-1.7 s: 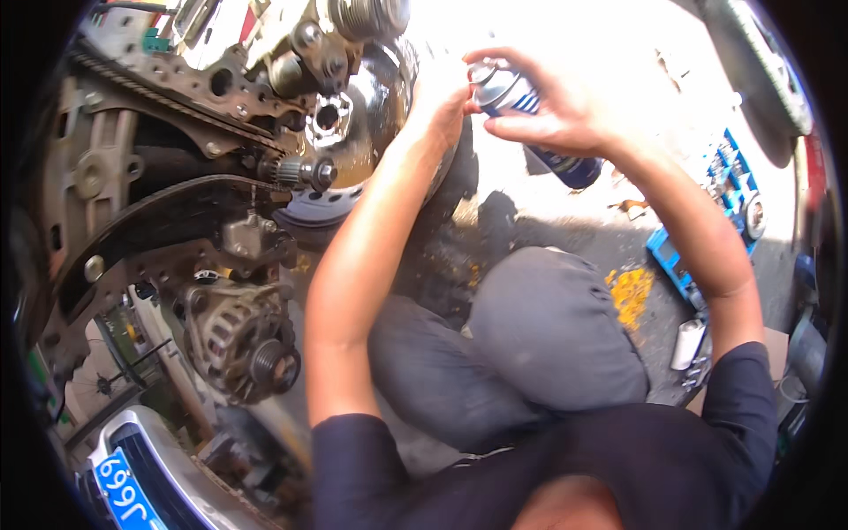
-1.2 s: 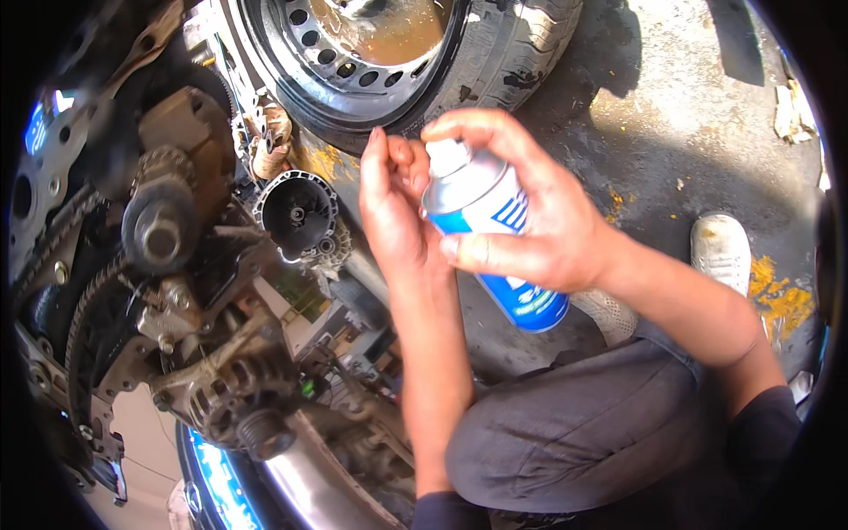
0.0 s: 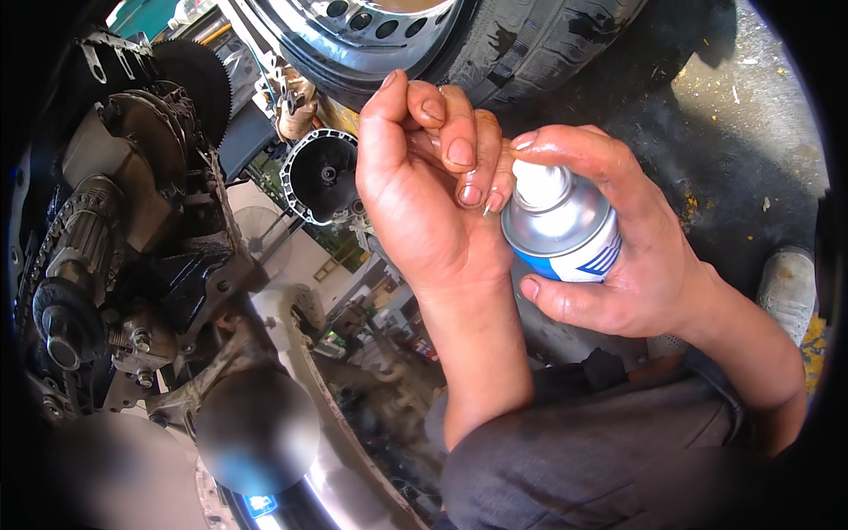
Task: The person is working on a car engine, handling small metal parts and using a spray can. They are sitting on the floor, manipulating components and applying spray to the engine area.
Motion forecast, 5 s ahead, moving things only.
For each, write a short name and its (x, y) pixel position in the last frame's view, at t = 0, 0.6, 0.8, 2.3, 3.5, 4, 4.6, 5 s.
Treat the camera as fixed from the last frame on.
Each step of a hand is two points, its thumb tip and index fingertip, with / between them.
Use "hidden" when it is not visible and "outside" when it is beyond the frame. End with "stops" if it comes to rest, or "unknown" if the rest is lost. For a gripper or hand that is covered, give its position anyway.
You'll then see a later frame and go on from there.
blue and white aerosol spray can: (570, 238) (619, 289) (716, 324) (542, 440) (676, 253) (546, 394) (516, 324) (644, 240)
left hand: (377, 77)/(423, 118) (416, 12)/(443, 93) outside (438, 23)/(446, 23) (441, 4)/outside outside (314, 1)/(335, 52) (307, 8)/outside
right hand: (543, 279)/(527, 153) (571, 283)/(540, 147) (629, 281)/(584, 16) (469, 348)/(240, 283) (504, 221)/(302, 54) (463, 338)/(278, 225) (465, 297)/(284, 215) (489, 191)/outside

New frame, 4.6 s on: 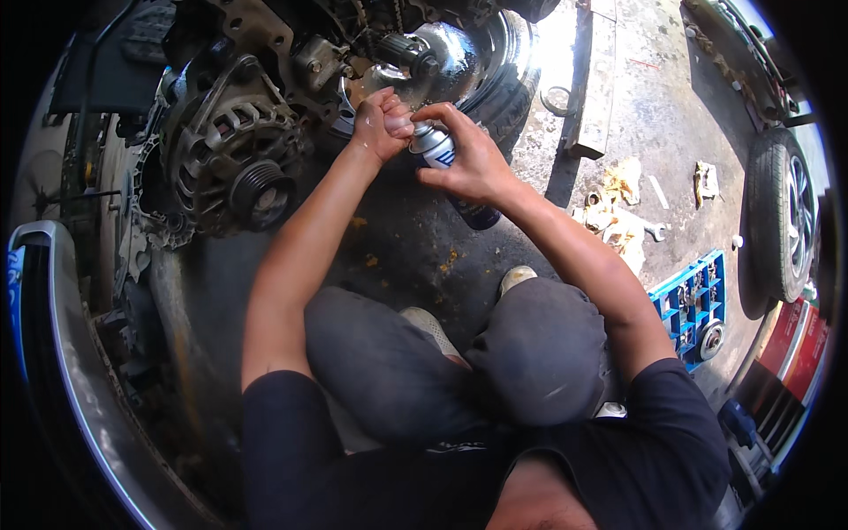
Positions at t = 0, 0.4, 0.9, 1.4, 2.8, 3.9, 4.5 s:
blue and white aerosol spray can: (453, 174) (470, 178) (481, 146) (497, 149) (518, 198) (499, 149) (499, 181)
left hand: (392, 86)/(380, 107) (394, 87)/(420, 92) (499, 160)/(470, 87) (489, 171)/(522, 119) (530, 217)/(565, 157) (509, 167)/(538, 110) (497, 199)/(532, 156)
right hand: (426, 180)/(415, 130) (440, 162)/(451, 114) (498, 98)/(489, 85) (565, 76)/(515, 61) (572, 74)/(543, 58) (549, 79)/(513, 60) (564, 67)/(572, 92)

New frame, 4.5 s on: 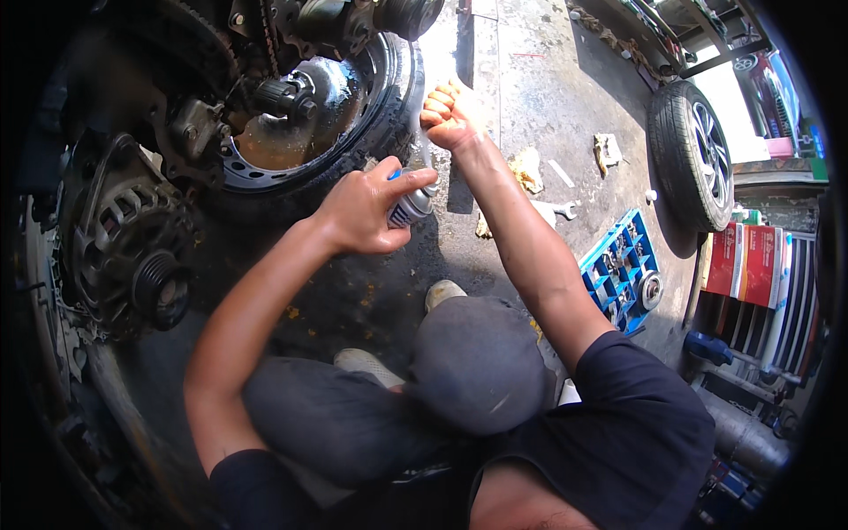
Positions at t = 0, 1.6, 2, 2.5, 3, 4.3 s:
blue and white aerosol spray can: (398, 208) (404, 192) (477, 164) (566, 170) (578, 148) (578, 148)
left hand: (399, 225)/(427, 174) (411, 199)/(412, 130) (436, 176)/(425, 123) (376, 173)/(359, 189) (302, 277)/(297, 248) (110, 285)/(74, 259)
right hand: (447, 76)/(458, 100) (407, 135)/(386, 132) (426, 183)/(470, 137) (559, 158)/(571, 152) (493, 73)/(509, 44) (424, 45)/(423, 40)

